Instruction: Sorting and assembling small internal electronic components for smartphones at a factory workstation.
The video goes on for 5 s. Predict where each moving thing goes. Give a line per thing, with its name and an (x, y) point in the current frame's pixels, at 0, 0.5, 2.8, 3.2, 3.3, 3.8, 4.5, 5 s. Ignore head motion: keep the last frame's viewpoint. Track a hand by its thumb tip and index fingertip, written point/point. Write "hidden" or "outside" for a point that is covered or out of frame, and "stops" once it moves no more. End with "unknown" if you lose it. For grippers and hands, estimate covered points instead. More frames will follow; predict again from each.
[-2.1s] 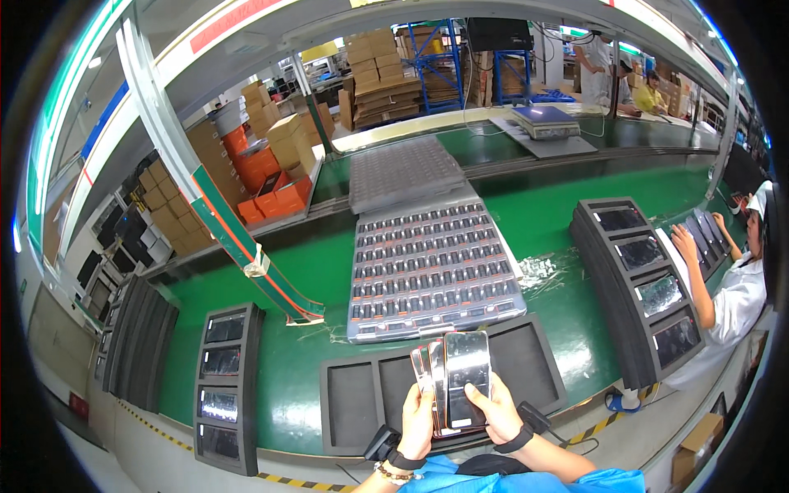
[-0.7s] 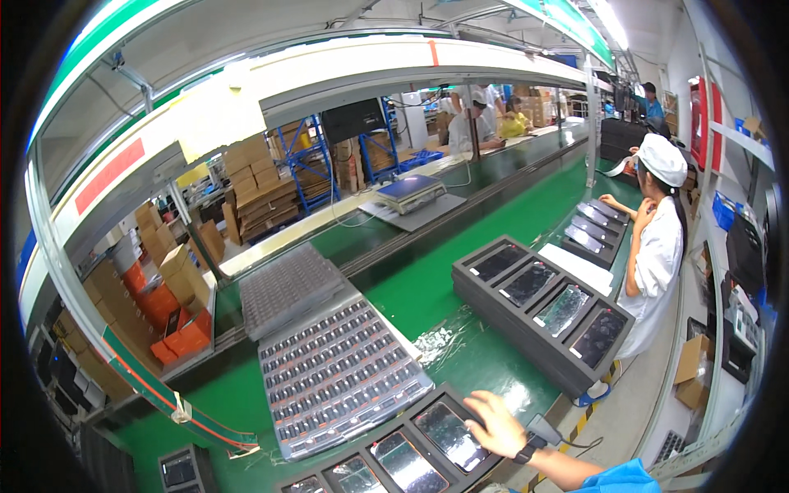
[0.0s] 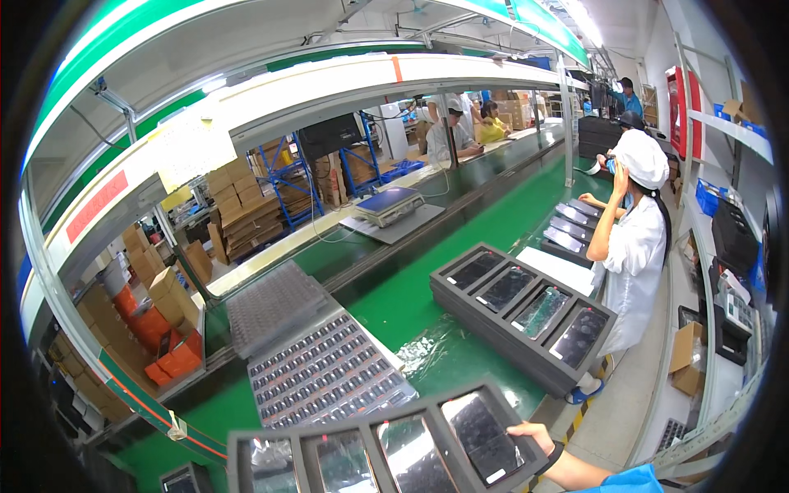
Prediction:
black foam tray with four slots: (385, 456) (516, 286) (524, 291) stops
black foam tray with four slots: (182, 483) (182, 483) (182, 483) outside outside outside outside (322, 483)
left hand: outside outside/(371, 484) outside outside outside outside outside outside
right hand: (513, 431)/(493, 430) (619, 334)/(604, 326) unknown

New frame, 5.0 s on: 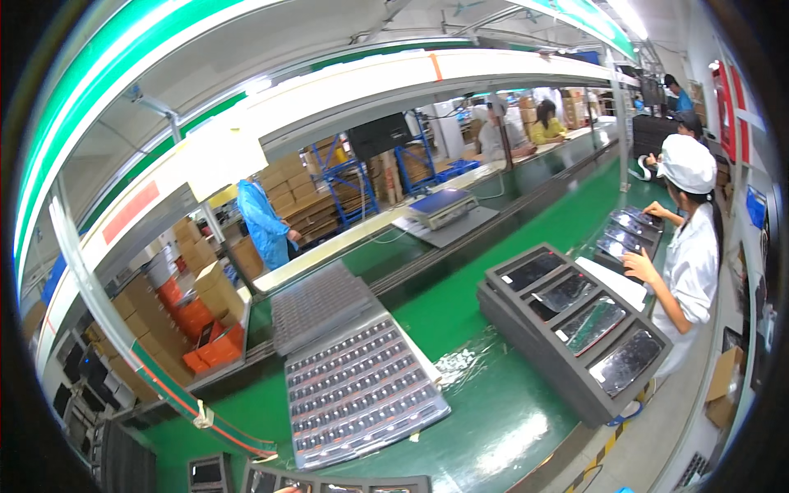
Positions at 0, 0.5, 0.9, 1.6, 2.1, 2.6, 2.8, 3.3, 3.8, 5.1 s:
black foam tray with four slots: (335, 486) (390, 473) (367, 491) stops
orange-edged smartphone: (263, 483) (263, 483) (263, 483) outside outside outside outside outside outside (340, 490)
orange-edged smartphone: outside outside outside outside outside outside outside outside outside (316, 491)
orange-edged smartphone: (467, 464) (467, 464) (467, 464) (467, 464) (467, 464) (467, 464) (467, 464) (467, 464) (465, 464) (429, 479)
left hand: outside/(298, 490) outside outside outside outside outside outside/(340, 490) outside outside outside
right hand: outside (484, 448)/(479, 441) (491, 464)/(486, 439) (493, 461)/(486, 444) (495, 460)/(488, 444) (496, 461)/(490, 446) (495, 461)/(490, 445) (483, 474)/(473, 456) (477, 469)/(477, 445) (440, 485)/(447, 465)

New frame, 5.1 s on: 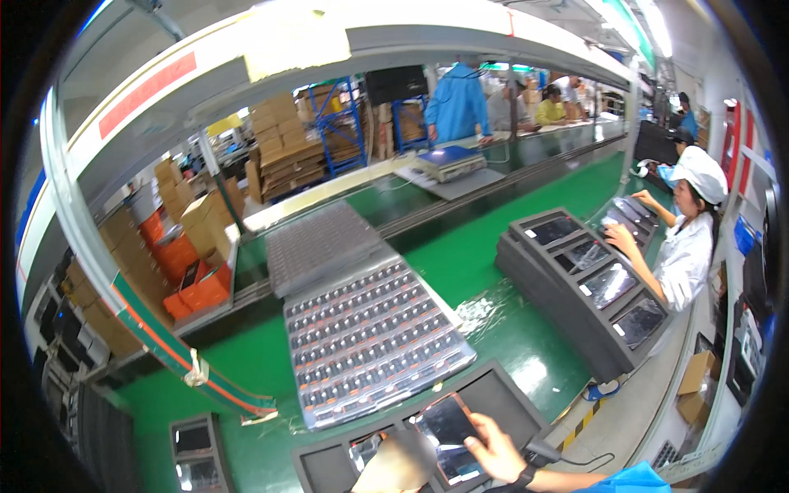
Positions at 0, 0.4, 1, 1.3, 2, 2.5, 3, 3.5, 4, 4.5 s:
orange-edged smartphone: (370, 454) (369, 447) (370, 445) (370, 443) (416, 430) (417, 427) (432, 435) (438, 427) (449, 433) (436, 437)
orange-edged smartphone: (372, 458) (372, 450) hidden hidden (423, 432) (422, 430) (437, 438) (443, 432) (454, 442) (441, 443)
orange-edged smartphone: (444, 444) (432, 438) (428, 437) (424, 434) (427, 424) (426, 427) (439, 437) (445, 432) (458, 448) (443, 448)
orange-edged smartphone: (454, 434) (441, 434) (435, 434) (430, 433) (432, 422) (429, 425) (442, 436) (449, 432) (462, 454) (448, 454)
left hand: (425, 478)/(415, 478) (422, 479)/(413, 476) (419, 479)/(409, 478) (416, 480)/(408, 480) (471, 442)/(466, 440) (470, 435)/(470, 424) (419, 424)/(400, 413) (459, 455)/(438, 436) (435, 468)/(431, 435) (444, 460)/(411, 433)
right hand: (468, 439)/(471, 418) (456, 451)/(461, 425) (448, 445)/(448, 421) (440, 453)/(445, 419) (461, 427)/(438, 424) (454, 450)/(444, 434) (456, 461)/(446, 419) (458, 458)/(462, 408) (488, 422)/(475, 393) (483, 416)/(467, 409)

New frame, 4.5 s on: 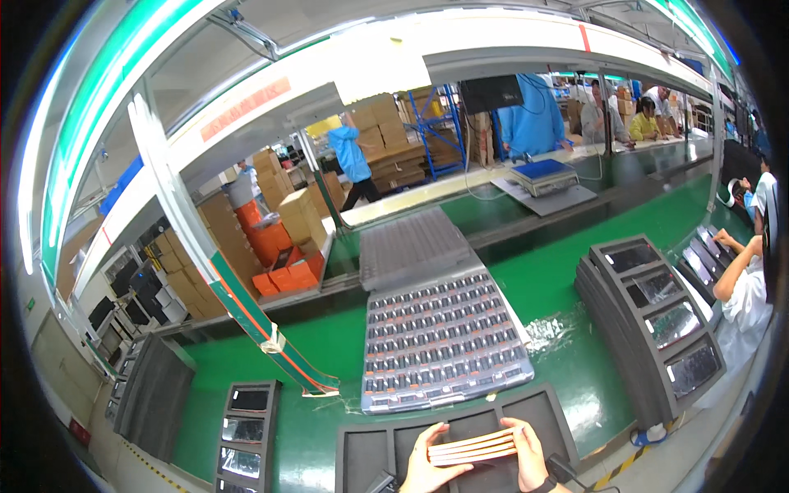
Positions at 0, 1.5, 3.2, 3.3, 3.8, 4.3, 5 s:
orange-edged smartphone: (471, 440) (475, 441) (454, 448) (453, 448) (452, 450) (455, 448) (450, 441)
left hand: (471, 464)/(451, 432) (511, 453)/(506, 433) (510, 448)/(503, 449) (511, 448)/(503, 449) (510, 446)/(504, 448) (516, 448)/(515, 440) (508, 447)/(504, 442)
right hand: (519, 431)/(508, 421) (415, 380)/(432, 374) (390, 381)/(406, 385) (391, 382)/(409, 386) (393, 378)/(403, 386) (377, 385)/(396, 389) (376, 264)/(395, 281)

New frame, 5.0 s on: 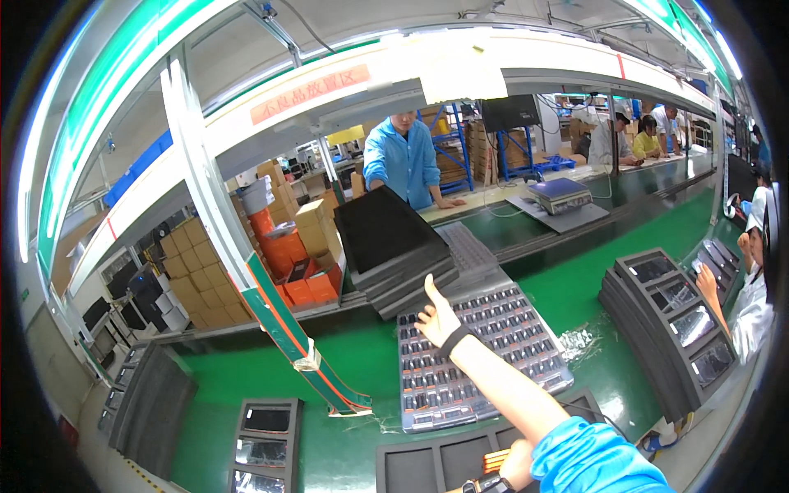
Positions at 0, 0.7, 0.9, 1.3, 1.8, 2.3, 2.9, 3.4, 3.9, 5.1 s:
stack of empty black foam trays: (392, 249) (395, 242) (389, 240) (425, 241) (496, 303) (504, 302) (546, 292) (534, 317) (503, 344) hidden
orange-edged smartphone: (498, 455) hidden hidden hidden (523, 476) stops
orange-edged smartphone: (498, 460) hidden hidden hidden (522, 454) stops
orange-edged smartphone: (498, 465) hidden hidden hidden (521, 440) stops
orange-edged smartphone: (498, 470) hidden hidden hidden (520, 428) stops
left hand: (550, 456)/(545, 452) (556, 456)/(552, 452) (557, 454)/(553, 450) (558, 449)/(552, 423) (480, 372)/(484, 375) (469, 311)/(472, 316) (488, 321)/(510, 305) (476, 335)/(491, 326) (437, 444)/(480, 424) unknown
right hand: (427, 278)/(435, 297) (418, 245)/(452, 272) (413, 242)/(448, 266) (478, 251)/(481, 268) (569, 312)/(566, 320) (580, 319)/(588, 312) (622, 366)/(649, 337) (629, 352)/(627, 353) (615, 440)/(605, 429) outside

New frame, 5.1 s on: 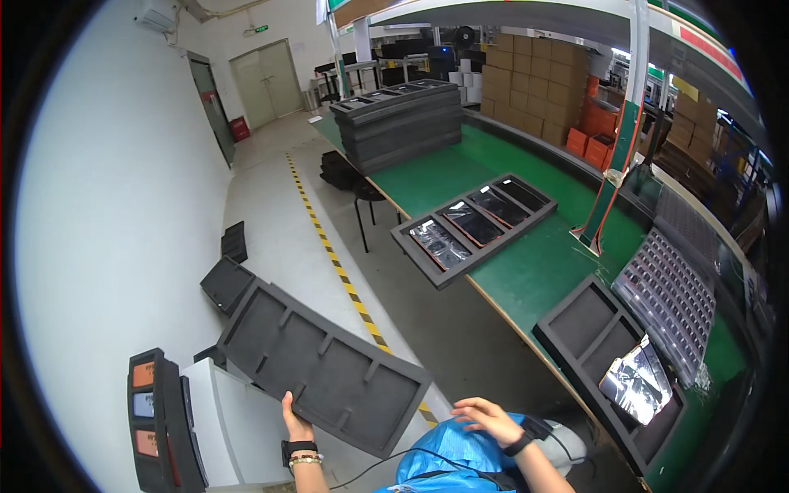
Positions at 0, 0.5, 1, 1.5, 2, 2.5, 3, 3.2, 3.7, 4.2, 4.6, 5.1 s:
stack of empty black foam trays: (324, 367) (425, 340) (454, 336) stops
left hand: (288, 394)/(300, 387) (403, 340)/(409, 344) (395, 329)/(381, 338) (383, 355)/(379, 351) (471, 325)/(473, 325) (399, 360)/(398, 356) (401, 381)/(398, 376) (437, 348)/(433, 345) (437, 375)/(434, 377) (483, 382)/(473, 384) (499, 372)/(481, 379) (497, 371)/(473, 372)
right hand: (469, 409)/(459, 405) (556, 432)/(548, 427) (553, 451)/(545, 447) (574, 443)/(568, 434) (599, 468)/(600, 459) (546, 379)/(545, 364) (463, 363)/(460, 345) (464, 354)/(466, 343) (493, 341)/(498, 331) (482, 352)/(485, 340) (476, 353)/(477, 340) (501, 323)/(516, 323)

